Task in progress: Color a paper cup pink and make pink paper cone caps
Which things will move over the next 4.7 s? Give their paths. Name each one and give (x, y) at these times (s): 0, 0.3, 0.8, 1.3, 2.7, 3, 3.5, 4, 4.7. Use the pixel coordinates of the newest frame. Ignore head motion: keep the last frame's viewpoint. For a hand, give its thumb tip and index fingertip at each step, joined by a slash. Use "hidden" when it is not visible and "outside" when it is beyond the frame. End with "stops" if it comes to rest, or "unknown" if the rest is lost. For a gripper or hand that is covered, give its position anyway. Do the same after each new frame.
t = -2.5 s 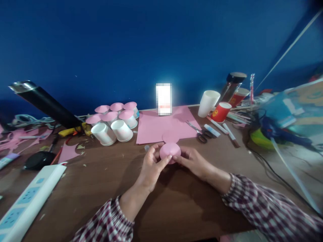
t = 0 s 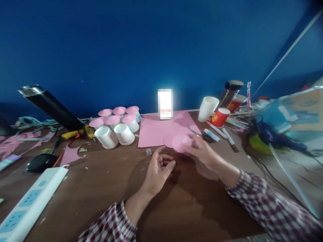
pink paper cone cap: (182, 143) (180, 123) (178, 120) (179, 122) stops
pink slit paper disc cap: (170, 141) (170, 141) (170, 141) (170, 141) (173, 140) (174, 136) (174, 150) (174, 155) (174, 165)
left hand: (176, 161)/(166, 148) (176, 164)/(168, 149) (176, 165)/(170, 150) (176, 165)/(171, 152) (176, 165)/(173, 155) (176, 165)/(174, 155) (174, 160)/(170, 152) (168, 158)/(164, 150) (166, 165)/(170, 163)
right hand: (182, 146)/(182, 137) (182, 126)/(183, 117) (182, 123)/(182, 113) (175, 131)/(175, 125) (179, 135)/(177, 131) (180, 132)/(180, 132) (181, 148)/(181, 149) (184, 148)/(182, 143) (213, 133)/(212, 131)

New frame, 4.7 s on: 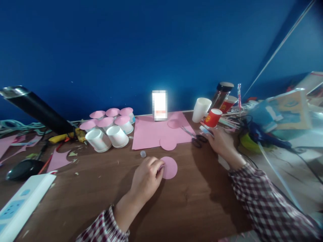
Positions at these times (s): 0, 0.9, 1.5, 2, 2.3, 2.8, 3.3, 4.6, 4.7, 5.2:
white and blue glue tube: (206, 132) (179, 156) (183, 155) (175, 164) (173, 167) (172, 170) (171, 168) (167, 168) (167, 167) (170, 165)
right hand: (206, 133)/(205, 132) (181, 153)/(178, 155) (182, 156)/(180, 155) (174, 167)/(173, 163) (171, 170)/(170, 167) (170, 174)/(169, 173) (169, 171)/(168, 170) (165, 172)/(164, 168) (165, 171)/(163, 167) (169, 169)/(168, 167)

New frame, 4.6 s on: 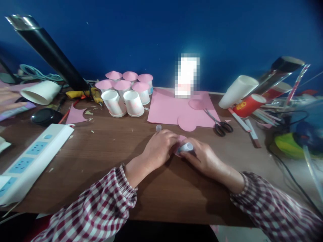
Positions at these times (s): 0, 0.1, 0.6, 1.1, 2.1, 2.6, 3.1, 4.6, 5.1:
pink slit paper disc cap: (180, 145) (180, 145) (180, 146) (181, 144) (181, 145) (181, 146) (183, 146) (184, 147) (187, 138)
white and blue glue tube: (186, 147) (186, 147) (189, 145) (192, 143) (190, 143) (192, 142) (209, 133) (247, 120) (247, 120)
left hand: (175, 146)/(183, 141) (175, 146)/(183, 141) (176, 144)/(182, 140) (172, 145)/(181, 143) (174, 145)/(182, 142) (174, 145)/(182, 142) (175, 145)/(181, 140) (179, 145)/(180, 136) (181, 142)/(179, 129)
right hand: (182, 151)/(180, 147) (182, 150)/(180, 145) (186, 149)/(185, 147) (188, 147)/(187, 146) (185, 146)/(189, 147) (185, 146)/(188, 147) (207, 133)/(206, 132) (190, 144)/(191, 143) (196, 138)/(193, 130)

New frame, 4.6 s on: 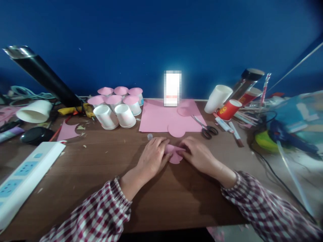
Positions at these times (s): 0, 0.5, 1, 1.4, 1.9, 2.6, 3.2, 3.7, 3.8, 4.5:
pink slit paper disc cap: (175, 153) (176, 144) (176, 143) (176, 144) (175, 144) (175, 143) (171, 148) (171, 148) (173, 145) (173, 144)
left hand: (170, 152)/(170, 142) (171, 148)/(168, 136) (175, 148)/(171, 148) (176, 149)/(172, 147) (178, 152)/(171, 146) (178, 151)/(171, 139) (176, 148)/(165, 134) (174, 145)/(165, 133) (176, 146)/(167, 134) (178, 150)/(169, 135)
right hand: (180, 149)/(181, 148) (183, 143)/(181, 136) (180, 145)/(181, 135) (180, 145)/(182, 135) (179, 145)/(181, 135) (177, 152)/(178, 138) (173, 156)/(175, 140) (174, 156)/(175, 139) (174, 154)/(176, 138) (175, 152)/(176, 138)

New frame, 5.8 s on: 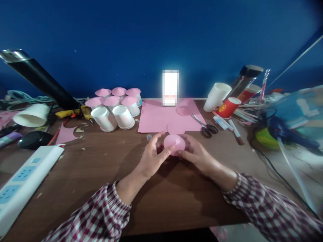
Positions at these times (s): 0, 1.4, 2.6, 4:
pink slit paper disc cap: (174, 144) (183, 109) stops
pink paper circle: (175, 128) (176, 131) (181, 141) (172, 161)
white and blue glue tube: (221, 123) (221, 123) (221, 123) (214, 118)
left hand: (175, 146)/(166, 133) (172, 147)/(167, 137) (173, 148)/(168, 137) (170, 153)/(172, 152)
right hand: (177, 150)/(177, 137) (176, 138)/(178, 123) (177, 142)/(178, 131) (212, 118)/(211, 117)

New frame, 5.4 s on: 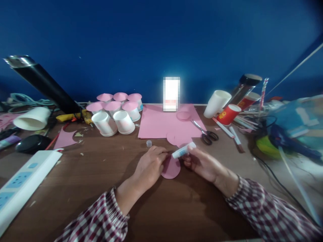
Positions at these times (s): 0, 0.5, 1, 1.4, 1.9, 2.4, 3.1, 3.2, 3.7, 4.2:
white and blue glue tube: (184, 151) (184, 150) (185, 150) (182, 164) (184, 159) (177, 169) (176, 174) (177, 174) (176, 172) (172, 174)
left hand: (159, 161)/(170, 157) (163, 160)/(171, 157) (162, 160)/(171, 157) (162, 160)/(172, 157) (163, 162)/(172, 160) (165, 164)/(175, 161) (164, 162)/(174, 160) (164, 161)/(174, 160) (164, 162)/(174, 161) (166, 163)/(174, 160)
right hand: (188, 147)/(187, 150) (189, 144)/(185, 150) (188, 145)/(187, 153) (182, 167)/(178, 163) (186, 157)/(182, 158) (177, 170)/(172, 165) (175, 176)/(174, 176) (176, 174)/(175, 175) (175, 174)/(174, 176) (173, 175)/(169, 174)

